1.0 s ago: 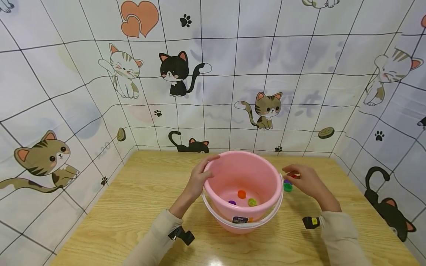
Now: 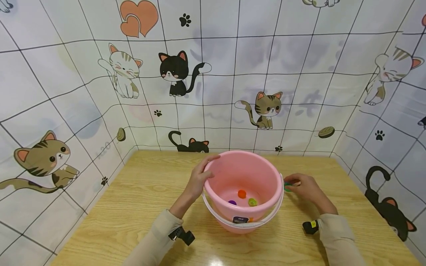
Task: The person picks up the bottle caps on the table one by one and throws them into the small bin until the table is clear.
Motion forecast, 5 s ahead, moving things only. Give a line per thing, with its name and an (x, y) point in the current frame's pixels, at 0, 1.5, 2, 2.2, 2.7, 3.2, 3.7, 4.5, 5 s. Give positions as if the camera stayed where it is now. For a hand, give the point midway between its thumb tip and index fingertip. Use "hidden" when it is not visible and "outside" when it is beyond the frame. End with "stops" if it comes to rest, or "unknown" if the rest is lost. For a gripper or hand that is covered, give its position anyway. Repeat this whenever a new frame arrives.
green bottle cap: (288, 185) (288, 188) (288, 188) (289, 187) (289, 185) (289, 183) (289, 182) (290, 177) (290, 174)
right hand: (287, 184) (289, 188) (289, 188) (290, 188) (290, 185) (290, 183) (290, 181) (290, 177) (291, 174)

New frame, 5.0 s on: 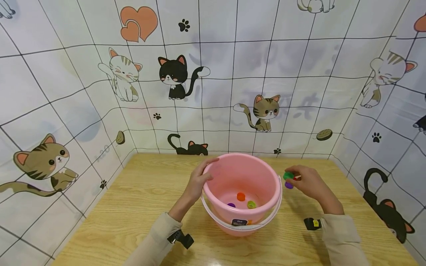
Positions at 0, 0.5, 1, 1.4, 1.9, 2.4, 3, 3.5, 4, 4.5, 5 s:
green bottle cap: (288, 176) (288, 174) (286, 173) (283, 168) (280, 163) (279, 160) (277, 156) (275, 154) (272, 150) (266, 146) (259, 143)
right hand: (289, 176) (289, 174) (286, 172) (283, 167) (279, 163) (278, 162) (277, 158) (275, 155) (271, 152) (266, 148) (259, 146)

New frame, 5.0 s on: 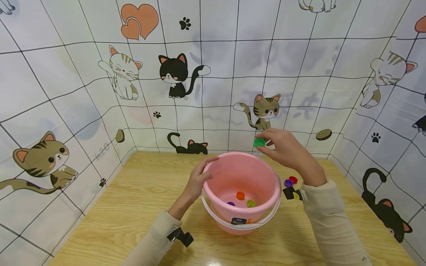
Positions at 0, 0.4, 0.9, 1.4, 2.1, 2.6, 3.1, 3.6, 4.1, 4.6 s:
green bottle cap: (260, 143) (256, 142) (251, 142) (248, 143) (248, 143) (243, 180) hidden hidden hidden hidden
right hand: (259, 145) (257, 144) (251, 145) (248, 145) (248, 146) (248, 145) (248, 145) (250, 146) (261, 148) (272, 157)

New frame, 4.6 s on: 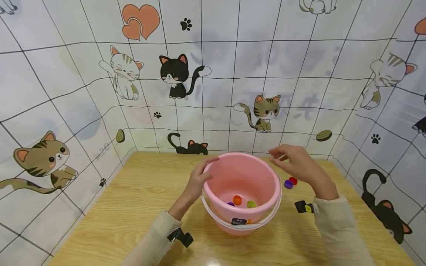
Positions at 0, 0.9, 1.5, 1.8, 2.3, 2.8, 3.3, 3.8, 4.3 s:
right hand: (273, 158) (282, 174) (286, 180) (286, 181) (286, 183) (286, 184) (287, 185) (287, 187) (288, 188)

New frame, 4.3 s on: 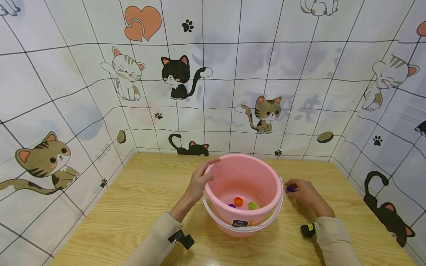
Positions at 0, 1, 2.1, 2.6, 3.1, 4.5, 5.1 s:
purple bottle cap: (290, 189) (290, 190) (288, 185) (288, 183) (288, 181) (286, 176) (285, 173)
right hand: (289, 190) (290, 190) (289, 186) (289, 184) (288, 181) (286, 176) (285, 174)

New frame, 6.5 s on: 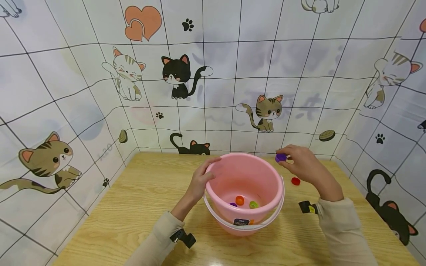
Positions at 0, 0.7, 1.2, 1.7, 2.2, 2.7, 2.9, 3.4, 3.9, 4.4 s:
purple bottle cap: (281, 157) (272, 150) (267, 146) (262, 144) (259, 144) (256, 144) (254, 144) (253, 146) stops
right hand: (280, 159) (272, 151) (267, 147) (262, 146) (258, 146) (255, 148) (254, 147) (253, 147) stops

